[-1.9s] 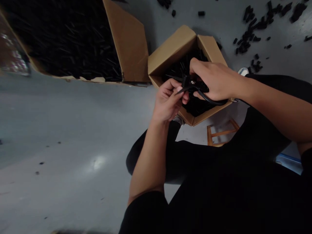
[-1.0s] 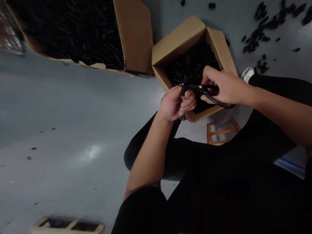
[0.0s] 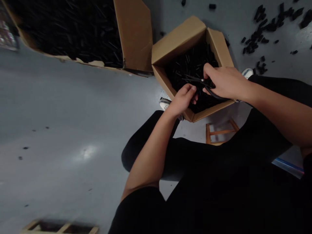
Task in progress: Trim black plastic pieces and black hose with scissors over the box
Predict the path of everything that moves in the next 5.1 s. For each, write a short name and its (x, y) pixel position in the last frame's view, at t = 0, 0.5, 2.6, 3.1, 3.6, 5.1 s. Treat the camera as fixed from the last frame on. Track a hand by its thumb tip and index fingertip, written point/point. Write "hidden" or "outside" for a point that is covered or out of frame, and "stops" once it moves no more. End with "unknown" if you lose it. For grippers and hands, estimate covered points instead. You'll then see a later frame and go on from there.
black scissors: (206, 84) (226, 90) hidden outside (236, 42) outside
left hand: (198, 86)/(196, 92) (191, 103)/(190, 97) unknown
right hand: (206, 89)/(204, 77) (226, 93)/(224, 84) unknown

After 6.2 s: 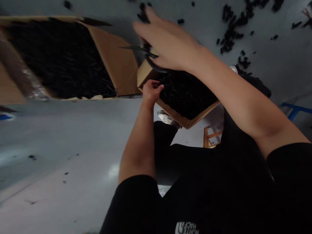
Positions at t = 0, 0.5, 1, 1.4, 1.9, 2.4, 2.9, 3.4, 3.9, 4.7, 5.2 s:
black scissors: (148, 53) (151, 71) (151, 78) (149, 80) (154, 79) (157, 102) (162, 109) (168, 98) (168, 100) (158, 99) (159, 100)
short black hose piece: (157, 84) (111, 70) (109, 75) (114, 74) (121, 73) (134, 101) (127, 115) (147, 97) (146, 99) (144, 96) (148, 98)
left hand: (162, 87)/(159, 85) (114, 77)/(120, 82) (112, 76)/(121, 87) (122, 78)/(122, 92) (121, 74)/(128, 87) (119, 98)/(136, 106) (109, 124)/(130, 118) (153, 96)/(142, 101) (154, 100)/(140, 104) (147, 98)/(139, 99) (144, 95)/(143, 102)
right hand: (160, 56)/(151, 43) (151, 87)/(149, 70) (153, 92)/(146, 77) (154, 94)/(148, 79) (155, 93)/(152, 77) (160, 117)/(146, 96) (170, 111)/(152, 105) (169, 108)/(166, 102) (170, 109)/(166, 103) (150, 112)/(160, 105) (152, 113)/(161, 106)

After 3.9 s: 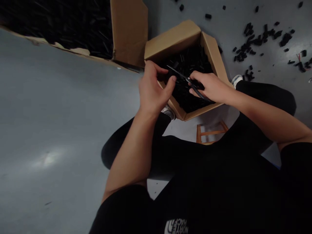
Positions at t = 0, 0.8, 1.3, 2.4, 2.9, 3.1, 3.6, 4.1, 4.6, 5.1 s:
black scissors: (191, 83) (189, 77) (188, 79) (212, 41) (221, 55) (217, 57) (207, 60) (185, 58) (179, 65) (182, 66)
short black hose piece: hidden hidden hidden hidden hidden hidden (172, 53) (144, 38) (146, 45) (159, 49)
left hand: (179, 77)/(162, 77) (174, 73)/(162, 72) (173, 69)/(164, 76) (182, 96)/(182, 93) (181, 76)/(178, 70) (183, 80)/(181, 73) (178, 57)/(161, 53) (135, 34)/(147, 52) (137, 41)/(143, 60) (157, 50)/(153, 63)
right hand: (190, 93)/(187, 85) (177, 87)/(185, 85) (178, 89)/(185, 86) (209, 50)/(209, 44) (219, 66)/(227, 52) unknown

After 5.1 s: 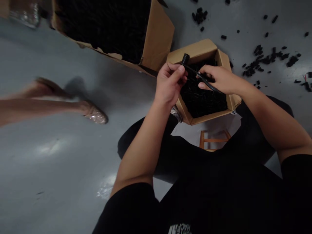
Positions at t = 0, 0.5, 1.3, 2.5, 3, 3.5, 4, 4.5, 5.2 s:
black scissors: (200, 77) (202, 81) (208, 96) hidden hidden hidden (204, 69) (205, 75) (207, 82)
short black hose piece: (184, 62) (192, 69) (194, 88) hidden hidden hidden hidden hidden hidden
short black hose piece: hidden hidden hidden hidden hidden (198, 63) (181, 52) (183, 60) (186, 65)
left hand: (183, 63)/(177, 72) (191, 68)/(183, 75) (196, 87)/(191, 97) (200, 106)/(200, 104) unknown
right hand: (198, 86)/(198, 79) (196, 89)/(197, 78) (205, 103)/(201, 92) unknown

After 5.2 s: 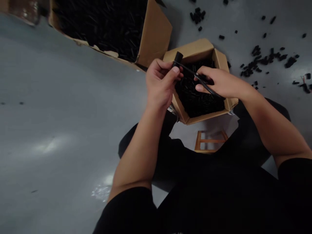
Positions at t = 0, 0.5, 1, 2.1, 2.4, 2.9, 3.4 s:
black scissors: (200, 79) (207, 84) (209, 80) (214, 101) (215, 98) (214, 101) (212, 98)
short black hose piece: (177, 61) (188, 62) (200, 68) (203, 93) (201, 89) (204, 96) (200, 91)
left hand: (179, 65)/(168, 70) (189, 63)/(178, 66) (197, 66)/(188, 78) (201, 94)/(195, 98) (201, 92)/(194, 96) (204, 95)/(197, 103) (201, 93)/(196, 94)
right hand: (195, 89)/(196, 82) (198, 92)/(202, 88) (199, 93)/(202, 81) (205, 105)/(207, 97) (210, 102)/(206, 96) (206, 105)/(206, 95) (206, 105)/(209, 99)

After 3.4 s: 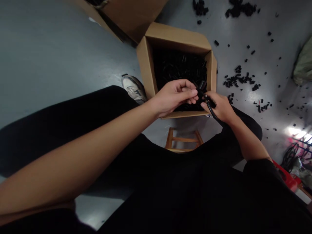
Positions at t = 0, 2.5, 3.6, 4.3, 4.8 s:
black scissors: (207, 100) (202, 104) (208, 96) (210, 98) (210, 89)
short black hose piece: hidden (193, 86) (191, 87) (193, 89) (189, 78)
left hand: (202, 92)/(194, 91) (197, 99)/(187, 77) (192, 102)/(190, 80) (197, 104)/(192, 82) (192, 85)/(184, 75)
right hand: (200, 105)/(202, 100) (197, 106)/(201, 105) (204, 107)/(201, 99) (205, 109)/(201, 101) (201, 99)/(201, 93)

